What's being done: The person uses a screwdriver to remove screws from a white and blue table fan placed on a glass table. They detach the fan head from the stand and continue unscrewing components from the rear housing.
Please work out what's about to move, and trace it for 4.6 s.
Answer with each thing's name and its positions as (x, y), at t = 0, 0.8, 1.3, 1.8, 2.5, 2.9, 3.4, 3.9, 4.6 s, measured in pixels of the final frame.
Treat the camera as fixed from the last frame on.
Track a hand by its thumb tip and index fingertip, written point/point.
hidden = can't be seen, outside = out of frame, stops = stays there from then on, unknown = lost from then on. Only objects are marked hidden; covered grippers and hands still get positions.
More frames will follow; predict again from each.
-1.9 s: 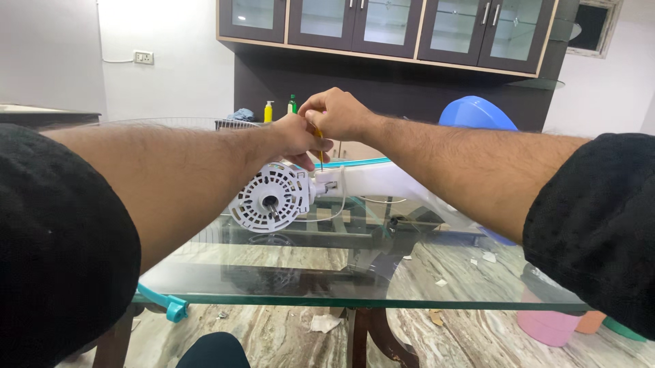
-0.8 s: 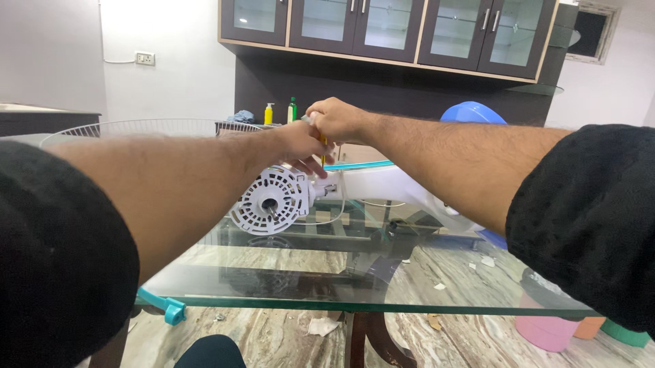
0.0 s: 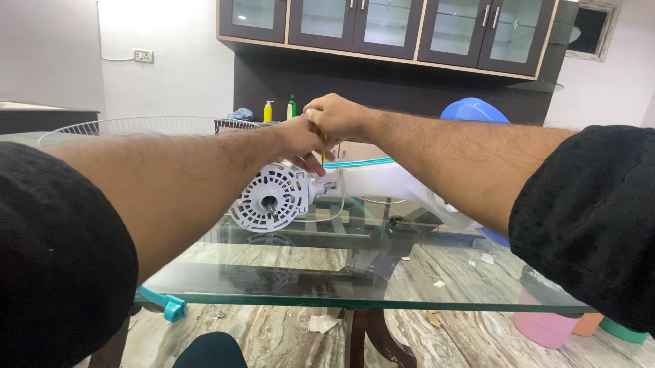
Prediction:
left hand: (332, 148)/(335, 146) (330, 151)/(331, 150) (332, 149)/(328, 150) (330, 149)/(328, 153) (334, 146)/(335, 152) (334, 146)/(332, 151) (332, 147)/(328, 152) (325, 150)/(327, 152) (328, 182)/(317, 176)
right hand: (310, 108)/(304, 115) (311, 110)/(306, 113) (310, 116)/(301, 115) (318, 119)/(311, 111) (316, 106)/(315, 126) (317, 111)/(319, 124) (318, 114)/(318, 128) (323, 121)/(328, 115) (312, 126)/(321, 110)

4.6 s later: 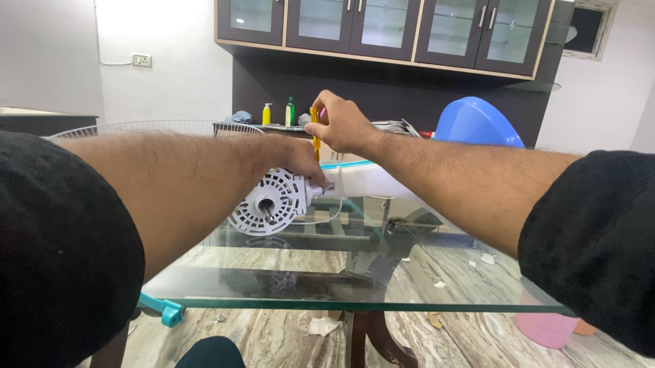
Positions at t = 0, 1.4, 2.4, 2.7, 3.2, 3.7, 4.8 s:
yellow screwdriver: (316, 139) (318, 139) (327, 139) (332, 140) (329, 140) (324, 145) (323, 146)
white and blue table fan: (377, 183) (371, 188) (403, 175) (408, 176) (407, 174) (387, 187) (379, 190)
right hand: (309, 129)/(318, 113) (314, 131)/(318, 114) (324, 134)/(328, 117) (331, 133)/(335, 119) (324, 128)/(331, 116) (319, 118)/(315, 113) (316, 112)/(314, 107)

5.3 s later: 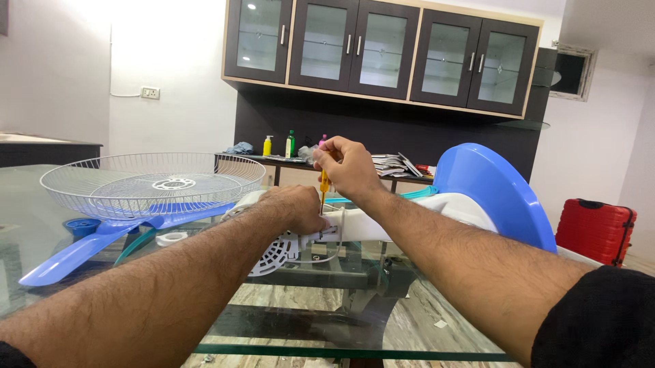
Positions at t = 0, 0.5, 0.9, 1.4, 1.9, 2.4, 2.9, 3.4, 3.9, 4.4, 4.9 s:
yellow screwdriver: (323, 183) (321, 184) (323, 181) (325, 182) (321, 173) (323, 174) (358, 167) (370, 257) (347, 267) (350, 256) (360, 244)
white and blue table fan: (377, 228) (375, 228) (378, 228) (374, 228) (386, 226) (386, 225) (386, 224) (399, 220) (401, 221) (396, 221) (401, 224)
left hand: (325, 227)/(309, 223) (324, 227)/(306, 222) (324, 228)/(306, 223) (324, 228)/(307, 222) (326, 227)/(307, 225) (327, 228)/(306, 227) (328, 252)/(309, 228) (321, 247)/(316, 212) (321, 244)/(317, 214) (320, 243)/(316, 221) (307, 231)/(304, 213)
right hand: (317, 152)/(316, 155) (310, 154)/(306, 154) (320, 149)/(306, 154) (318, 155)/(330, 151) (321, 141)/(318, 141) (325, 146)/(324, 144) (369, 142)/(374, 146) (393, 241)/(384, 247) (358, 272)/(356, 260) (365, 263)/(365, 265) (354, 253)/(366, 218)

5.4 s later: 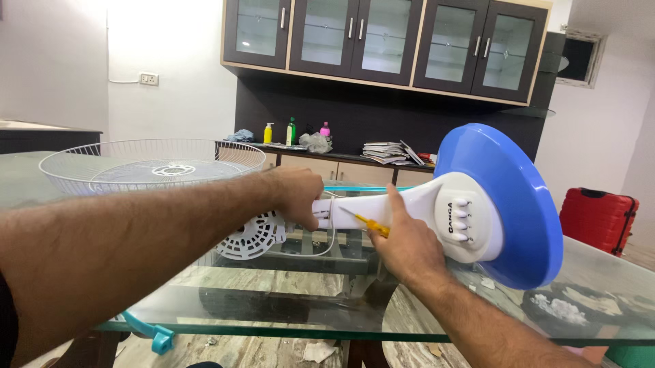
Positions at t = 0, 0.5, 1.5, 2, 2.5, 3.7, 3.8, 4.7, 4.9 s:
yellow screwdriver: (372, 224) (355, 225) (356, 209) (353, 198) (364, 185) (356, 183) (357, 185) (324, 170) (324, 173)
left hand: (310, 228)/(304, 211) (276, 214)/(263, 191) (279, 252)/(263, 185) (254, 213)/(264, 146) (255, 171)/(272, 144) (301, 218)/(306, 208) (304, 222)/(309, 214) (305, 229)/(305, 209) (306, 223)/(302, 209)
right hand: (368, 233)/(394, 185) (362, 235)/(378, 194) (360, 232)/(371, 197) (357, 235)/(371, 195) (361, 224)/(368, 201) (347, 210)/(354, 191) (346, 209)/(357, 195) (319, 173)/(330, 160) (319, 178)/(326, 169)

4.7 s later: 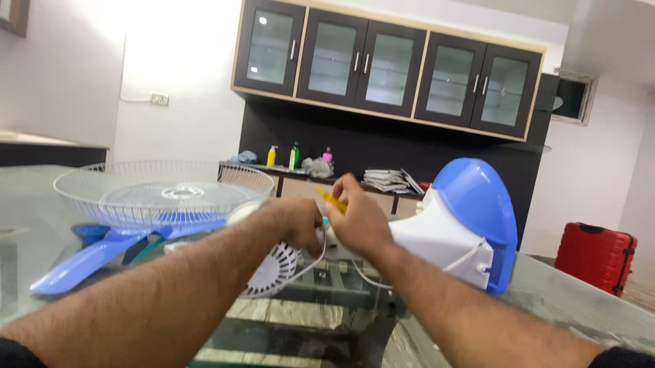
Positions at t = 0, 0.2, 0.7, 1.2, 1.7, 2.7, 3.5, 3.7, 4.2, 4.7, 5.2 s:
yellow screwdriver: (334, 201) (334, 204) (347, 187) (360, 188) (338, 191) (326, 172) (319, 190) (328, 163) (328, 184) (329, 193) (327, 196)
white and blue table fan: (407, 240) (406, 233) (391, 235) (389, 238) (386, 240) (381, 239) (379, 240) (376, 239) (381, 240) (386, 237) (381, 241)
left hand: (313, 260)/(313, 239) (314, 253)/(310, 238) (314, 248)/(311, 235) stops
right hand: (329, 204)/(340, 192) (329, 209)/(335, 200) (348, 173)/(347, 186) (357, 166)/(351, 178) (335, 173)/(336, 186) (320, 166)/(323, 175) (310, 179)/(318, 186) (319, 162)/(326, 172) (323, 167)/(328, 177) (320, 182)/(320, 196) (320, 186)/(321, 201)

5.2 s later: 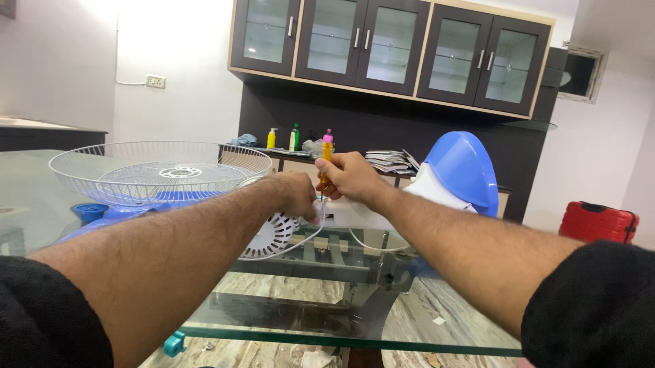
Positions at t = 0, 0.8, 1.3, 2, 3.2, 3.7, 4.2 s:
right hand: (319, 161)/(320, 176) (326, 153)/(333, 141) (318, 155)/(324, 145) (328, 161)/(338, 159) (320, 161)/(325, 159) (315, 160)/(322, 159) (319, 163)/(323, 166)

